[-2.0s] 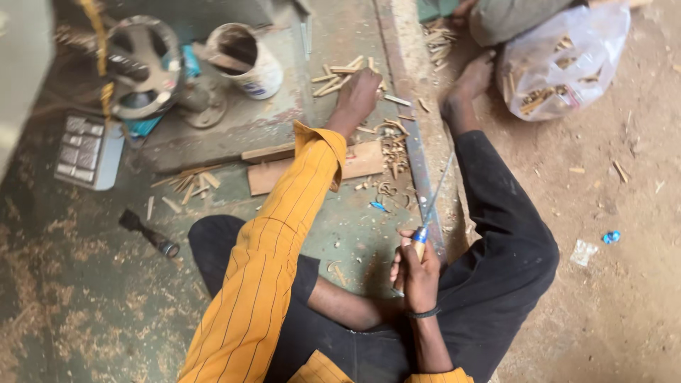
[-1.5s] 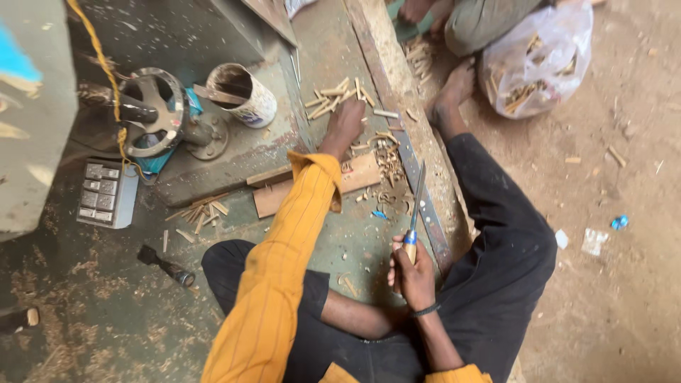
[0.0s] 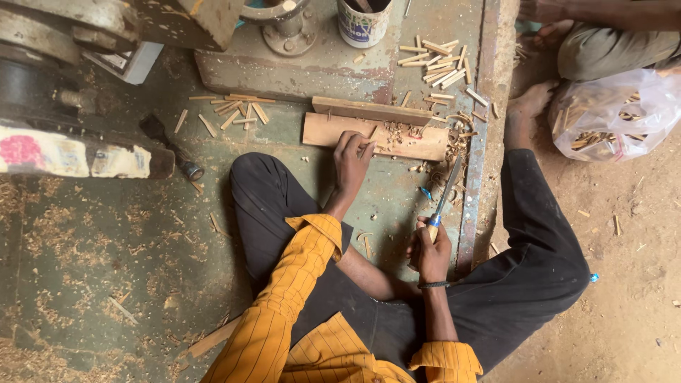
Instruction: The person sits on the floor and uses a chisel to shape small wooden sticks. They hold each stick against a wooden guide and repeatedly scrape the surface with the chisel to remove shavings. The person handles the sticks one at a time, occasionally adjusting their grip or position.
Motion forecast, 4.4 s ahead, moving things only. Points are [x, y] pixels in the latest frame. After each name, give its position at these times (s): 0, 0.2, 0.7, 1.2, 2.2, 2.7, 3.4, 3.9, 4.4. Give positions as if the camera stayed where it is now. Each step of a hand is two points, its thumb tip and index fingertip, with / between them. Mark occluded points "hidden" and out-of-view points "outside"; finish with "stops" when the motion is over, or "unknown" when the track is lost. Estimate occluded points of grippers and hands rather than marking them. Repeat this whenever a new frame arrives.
small wooden stick: [370, 135] [376, 132] [376, 130] [375, 130] [383, 128] [362, 153] [371, 160] [373, 147] [376, 132]
left hand: [375, 143]/[365, 142] [380, 142]/[367, 137] [380, 141]/[364, 121] [369, 140]/[365, 132] [384, 129]/[382, 126] [368, 157]/[361, 148] [375, 152]/[364, 148] [377, 137]/[378, 128] [377, 145]/[383, 138]
right hand: [422, 223]/[420, 220] [422, 224]/[420, 220] [423, 224]/[420, 220] [425, 223]/[422, 220] [429, 224]/[425, 219] [432, 225]/[428, 221] stops

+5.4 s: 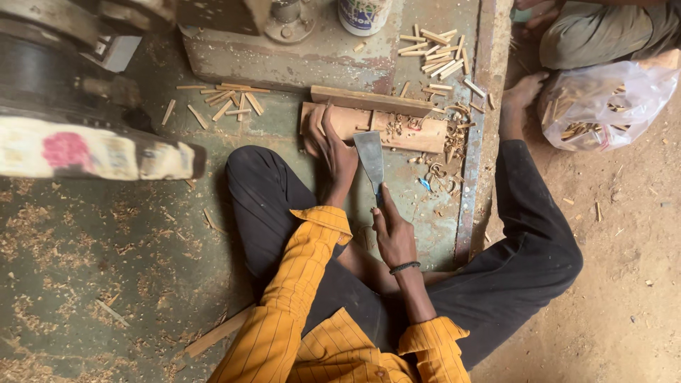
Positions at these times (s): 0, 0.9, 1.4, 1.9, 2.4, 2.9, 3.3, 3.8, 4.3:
wide-bladed chisel with wooden handle and blue collar: [378, 189] [373, 182] [368, 162] [373, 188] [370, 178] [390, 175] [430, 220] [421, 216] [417, 215]
left hand: [362, 132]/[329, 111] [354, 128]/[324, 114] [363, 126]/[324, 114] [353, 131]/[324, 115] [357, 129]/[325, 115] [369, 133]/[329, 116] [374, 133]/[377, 123] stops
right hand: [376, 208]/[387, 181] [369, 205]/[381, 176] [363, 186]/[376, 159] [372, 205]/[383, 181] [368, 194]/[379, 169] [386, 198]/[397, 172] [420, 242]/[439, 218] [412, 241]/[429, 216] [407, 240]/[425, 216]

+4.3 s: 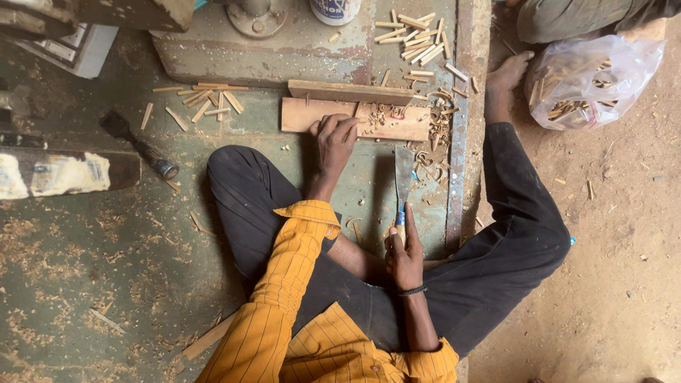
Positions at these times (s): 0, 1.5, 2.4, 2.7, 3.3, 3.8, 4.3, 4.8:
wide-bladed chisel with wooden handle and blue collar: [401, 205] [354, 175] [356, 180] [356, 162] [354, 168] [361, 163] [358, 180] [352, 173]
left hand: [355, 125]/[357, 117] [338, 119]/[300, 106] [334, 122]/[301, 106] [338, 115]/[299, 101] [337, 120]/[301, 104] [340, 128]/[303, 107] [338, 125]/[304, 108] [339, 122]/[304, 108]
right hand: [393, 232]/[410, 206] [351, 195]/[362, 166] [357, 195]/[366, 172] [356, 178]/[364, 156] [355, 183]/[365, 159] [363, 182]/[363, 167] [358, 194]/[366, 171] [352, 188]/[362, 162]

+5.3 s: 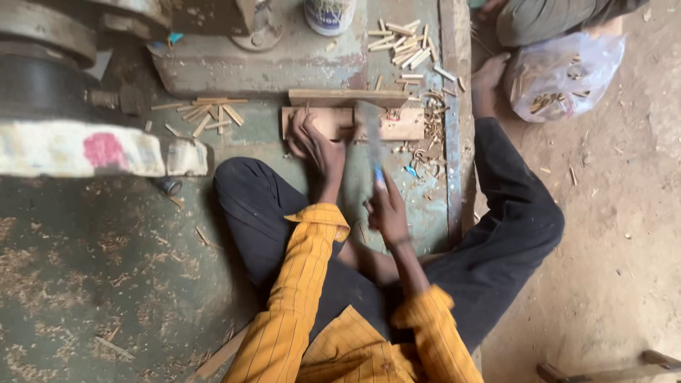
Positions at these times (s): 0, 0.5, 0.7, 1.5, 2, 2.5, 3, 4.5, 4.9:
wide-bladed chisel with wooden handle and blue collar: [377, 166] [435, 206] [461, 183] [508, 191] [439, 229] [457, 214] [443, 237] [494, 194] [485, 187]
small wooden stick: [353, 118] [345, 126] [387, 162] [428, 212] [413, 177] [427, 186] [427, 164] [431, 213] hidden
left hand: [348, 129]/[309, 111] [356, 124]/[354, 112] [380, 160]/[381, 150] [434, 217]/[426, 211] [429, 190]/[421, 185] [437, 200]/[431, 197] [443, 183]/[441, 186] [445, 213]/[446, 210] [248, 115]/[245, 112]
right hand: [380, 187]/[380, 170] [420, 227]/[415, 227] [435, 209]/[438, 205] [471, 202]/[478, 198] [424, 252]/[430, 239] [435, 238]/[442, 231] [428, 261]/[435, 252] [465, 213]/[474, 202] [458, 208]/[463, 195]

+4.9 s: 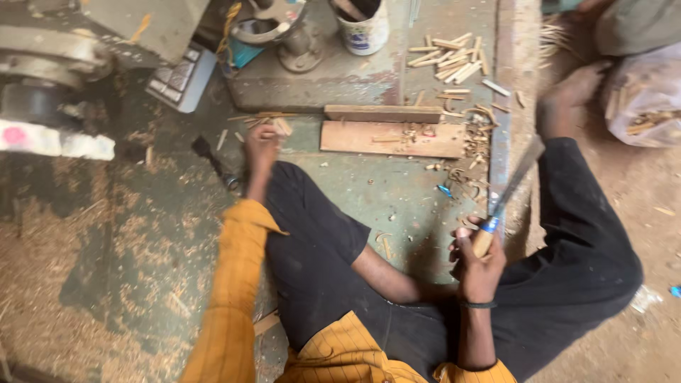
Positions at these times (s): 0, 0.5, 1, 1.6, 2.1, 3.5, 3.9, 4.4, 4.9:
wide-bladed chisel with wooden handle and blue collar: [497, 213] [507, 210] [534, 215] [489, 211] [457, 209] [381, 199] [374, 196] [369, 182] [368, 171]
small wooden stick: hidden hidden hidden [399, 114] [376, 132] stops
left hand: [280, 126]/[278, 123] [416, 110]/[416, 100] [471, 53]/[478, 48] [382, 121]/[383, 116] [375, 143]/[372, 139] [366, 155]/[345, 135] [363, 144]/[326, 132] [359, 140]/[326, 132] [363, 145]/[325, 132]
right hand: [461, 232]/[473, 219] [480, 226]/[483, 216] [507, 232]/[507, 221] [465, 229]/[466, 222] [437, 227]/[443, 220] [379, 216]/[391, 192] [371, 213]/[384, 189] [368, 198]/[379, 176] [366, 184]/[378, 159]

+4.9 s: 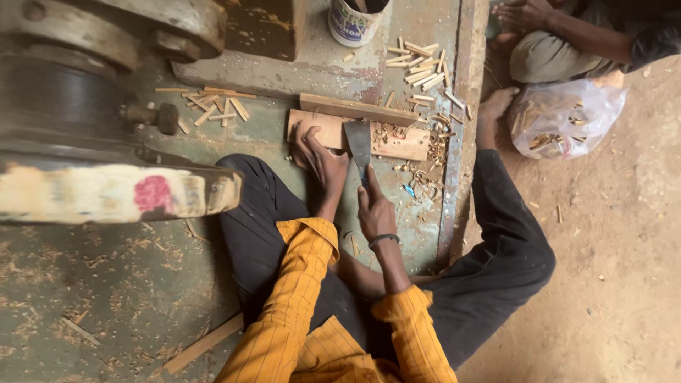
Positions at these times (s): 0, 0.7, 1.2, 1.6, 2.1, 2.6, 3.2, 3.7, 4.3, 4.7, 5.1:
wide-bladed chisel with wooden handle and blue collar: [363, 174] [366, 197] [395, 220] [404, 227] [393, 210] [374, 178] [370, 177] [368, 191] [366, 172] [417, 220] [426, 223]
left hand: [354, 145]/[317, 129] [332, 150]/[321, 128] [351, 142]/[350, 133] [363, 149]/[367, 142] [365, 151]/[352, 128] [358, 147]/[331, 121] [358, 141]/[326, 121] [342, 139]/[324, 122] [359, 142]/[324, 122] [365, 150]/[344, 126] [365, 146]/[368, 136]
right hand: [361, 188]/[373, 163] [365, 213]/[376, 188] [394, 241]/[404, 218] [403, 248]/[413, 225] [392, 230]/[402, 207] [373, 193]/[382, 168] [369, 192]/[381, 168] [368, 207]/[377, 182] [366, 186]/[378, 162] [415, 239]/[402, 228] [422, 241]/[410, 233]

